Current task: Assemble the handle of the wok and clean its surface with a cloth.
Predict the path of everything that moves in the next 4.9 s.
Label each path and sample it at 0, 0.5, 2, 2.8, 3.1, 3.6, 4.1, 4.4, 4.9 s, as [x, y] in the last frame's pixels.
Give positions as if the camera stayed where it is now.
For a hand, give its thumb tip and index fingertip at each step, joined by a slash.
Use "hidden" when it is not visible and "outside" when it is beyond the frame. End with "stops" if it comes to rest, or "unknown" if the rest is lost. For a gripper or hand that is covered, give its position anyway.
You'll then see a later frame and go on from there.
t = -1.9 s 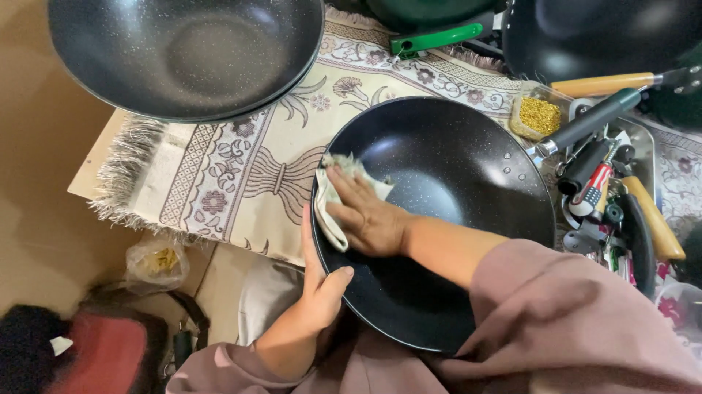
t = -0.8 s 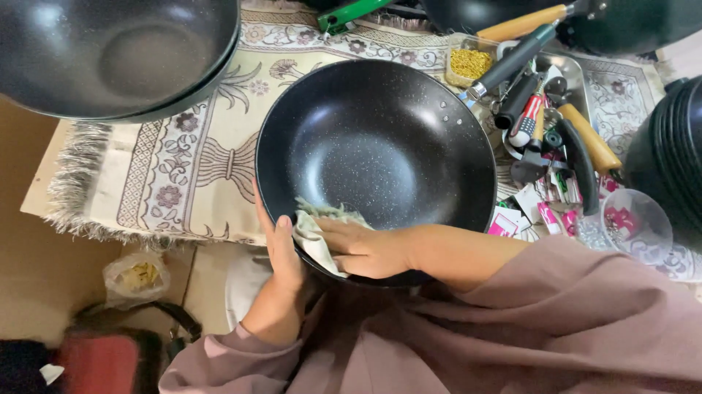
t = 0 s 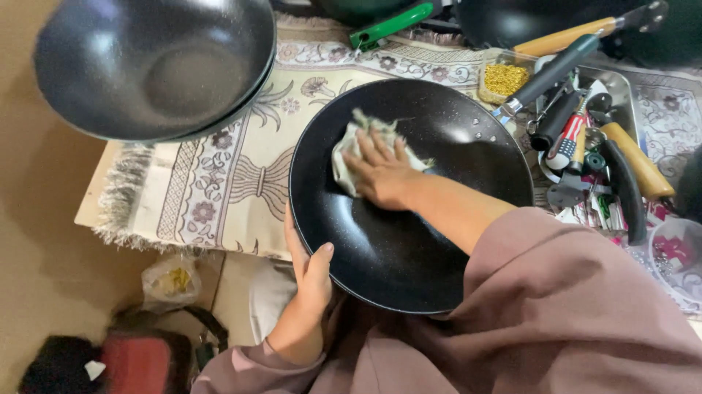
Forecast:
frayed off-white cloth: [364, 155] [442, 228] [392, 159] [413, 168] [361, 169] [359, 242] [359, 142] [430, 141] [386, 224]
left hand: [328, 244]/[286, 203] [320, 236]/[279, 198] [321, 234]/[281, 191] [321, 231]/[277, 188] [327, 235]/[282, 192] [325, 225]/[288, 191] [335, 246]/[292, 202] [328, 241]/[281, 199] [323, 240]/[285, 195]
right hand: [355, 190]/[342, 155] [443, 263]/[424, 237] [381, 192]/[370, 158] [392, 209]/[390, 164] [345, 208]/[345, 168] [362, 269]/[339, 247] [354, 178]/[337, 148] [429, 172]/[412, 146] [390, 258]/[367, 227]

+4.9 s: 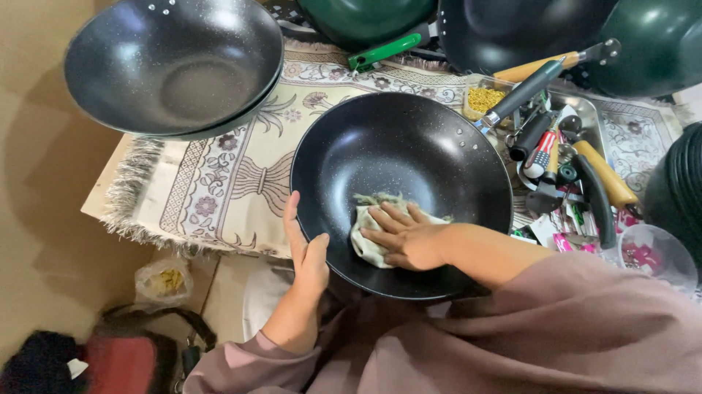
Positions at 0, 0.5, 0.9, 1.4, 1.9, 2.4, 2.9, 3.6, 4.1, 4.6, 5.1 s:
black speckled wok with dark handle: [401, 196] [404, 195] [399, 194] [391, 199] [387, 188] [391, 197] [392, 210] [396, 202] [400, 206] [403, 208] [397, 191]
frayed off-white cloth: [382, 229] [394, 163] [392, 233] [342, 141] [437, 208] [391, 243] [362, 183] [352, 227] [369, 211] [354, 127] [451, 174]
left hand: [322, 240]/[289, 196] [327, 243]/[305, 201] [324, 242]/[301, 202] [313, 256]/[306, 217] [309, 238]/[294, 206] [309, 241]/[273, 205] [320, 256]/[274, 215] [328, 248]/[283, 205] [329, 246]/[284, 196] [322, 241]/[297, 186] [309, 219]/[271, 176]
right hand: [384, 260]/[363, 232] [387, 193]/[377, 163] [390, 269]/[373, 234] [336, 176]/[323, 146] [431, 240]/[419, 211] [393, 278]/[372, 249] [362, 218]/[346, 183] [353, 265]/[335, 235] [368, 243]/[349, 220] [345, 159]/[324, 131] [445, 207]/[427, 179]

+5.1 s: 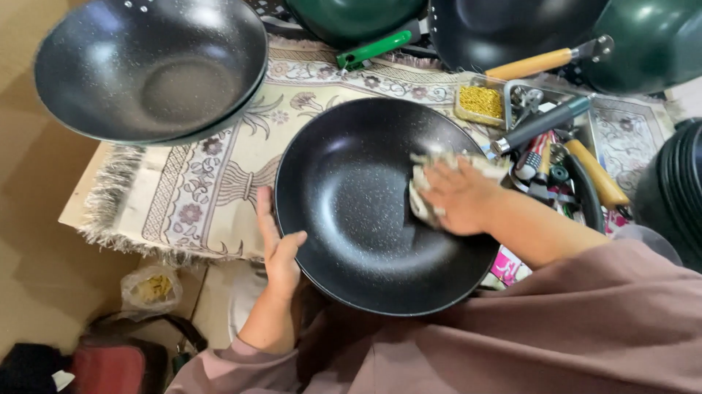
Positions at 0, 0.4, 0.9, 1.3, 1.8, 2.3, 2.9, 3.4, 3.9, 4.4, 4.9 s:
black speckled wok with dark handle: [387, 207] [403, 219] [418, 227] [406, 224] [402, 221] [397, 220] [402, 221] [398, 221] [398, 221] [394, 207] [400, 211]
frayed off-white cloth: [442, 186] [354, 267] [369, 137] [458, 172] [368, 236] [421, 206] [361, 171] [438, 223] [374, 234] [381, 200] [357, 139]
left hand: [299, 237]/[259, 193] [309, 234]/[281, 200] [337, 263]/[299, 213] [327, 257]/[289, 210] [321, 258]/[283, 211] [318, 256]/[282, 207] [323, 264]/[285, 215] [310, 259]/[276, 213] [311, 256]/[276, 210] [305, 240]/[275, 201] [308, 246]/[276, 196]
right hand: [437, 220]/[418, 190] [363, 300]/[342, 268] [344, 165]/[355, 125] [443, 206]/[431, 176] [367, 273]/[343, 239] [409, 247]/[401, 208] [357, 207]/[337, 175] [426, 264]/[417, 221] [380, 264]/[355, 237] [379, 233]/[357, 199] [351, 172]/[334, 142]

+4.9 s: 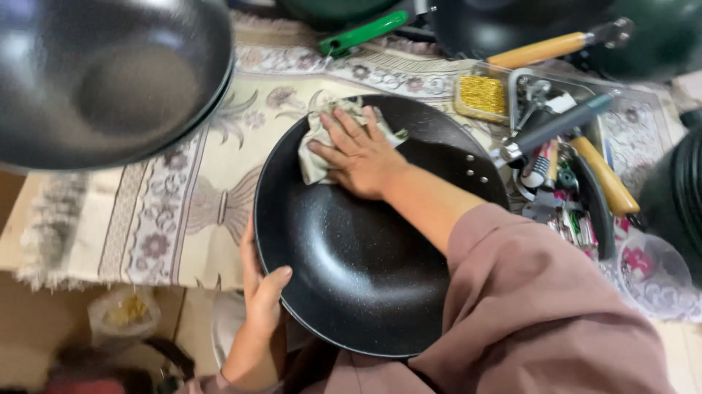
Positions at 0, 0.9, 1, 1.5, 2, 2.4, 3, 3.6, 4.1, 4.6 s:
black speckled wok with dark handle: [382, 225] [374, 229] [377, 241] [381, 248] [372, 241] [375, 239] [371, 246] stops
frayed off-white cloth: [335, 140] [303, 269] [279, 251] [339, 136] [430, 233] [335, 225] [353, 253] [380, 234] [329, 178] [350, 243]
left hand: [282, 269]/[245, 212] [267, 260]/[245, 220] [273, 268]/[249, 228] [286, 291]/[245, 238] [282, 287]/[240, 237] [282, 281]/[241, 234] [286, 288]/[245, 237] stops
right hand: [329, 176]/[309, 145] [305, 309]/[284, 270] [282, 296]/[260, 252] [323, 171]/[317, 131] [423, 270]/[408, 233] [337, 264]/[320, 226] [358, 292]/[334, 253] [374, 276]/[363, 232] [324, 217]/[311, 181] [352, 284]/[337, 242]

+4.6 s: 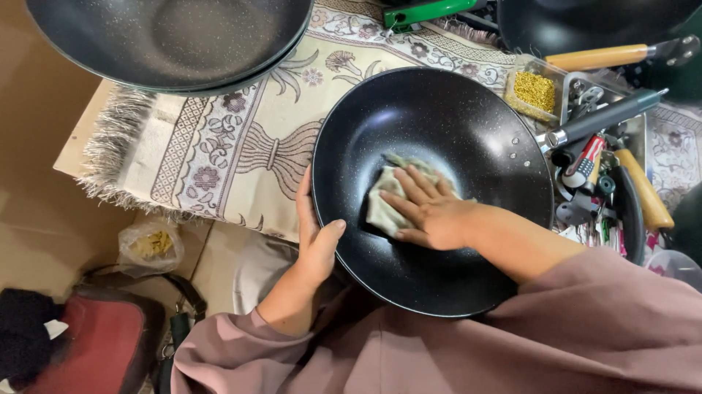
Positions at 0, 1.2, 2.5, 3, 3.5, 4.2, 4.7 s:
black speckled wok with dark handle: [432, 192] [429, 198] [430, 194] [431, 199] [439, 202] [430, 202] [439, 222]
frayed off-white cloth: [399, 195] [378, 151] [393, 232] [395, 149] [372, 105] [414, 263] [346, 157]
left hand: [341, 221]/[307, 166] [329, 224]/[297, 170] [337, 222]/[304, 169] [338, 223]/[304, 168] [345, 230]/[312, 172] [326, 219]/[298, 175] [340, 235]/[312, 186]
right hand: [397, 234]/[384, 193] [372, 191]/[363, 150] [395, 270]/[372, 233] [386, 189]/[373, 148] [358, 144]/[352, 106] [413, 298]/[391, 265] [336, 193]/[333, 149]

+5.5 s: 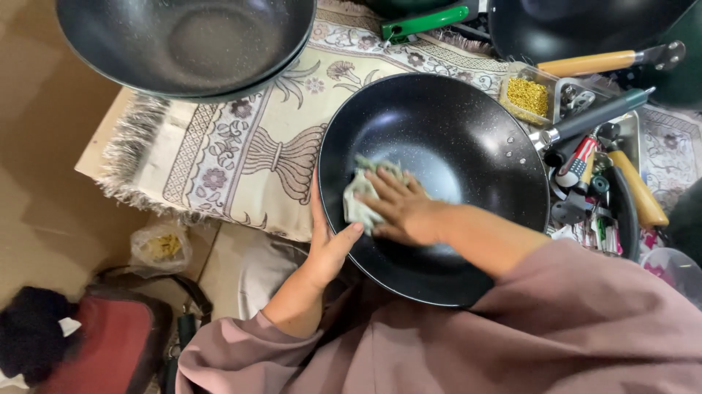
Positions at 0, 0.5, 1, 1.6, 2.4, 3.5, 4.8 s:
black speckled wok with dark handle: [433, 190] [430, 193] [431, 194] [428, 188] [436, 200] [446, 198] [445, 200]
frayed off-white cloth: [372, 195] [385, 211] [381, 99] [429, 244] [434, 134] [395, 236] [375, 217]
left hand: [354, 223]/[305, 168] [352, 221]/[309, 173] [353, 227]/[311, 173] [344, 216]/[310, 172] [356, 233]/[319, 175] [415, 316]/[405, 266] [418, 313]/[388, 291]
right hand: [375, 232]/[357, 195] [382, 245]/[367, 210] [367, 131]/[366, 98] [431, 275]/[411, 244] [416, 167]/[412, 134] [389, 275]/[371, 235] [375, 255]/[354, 218]

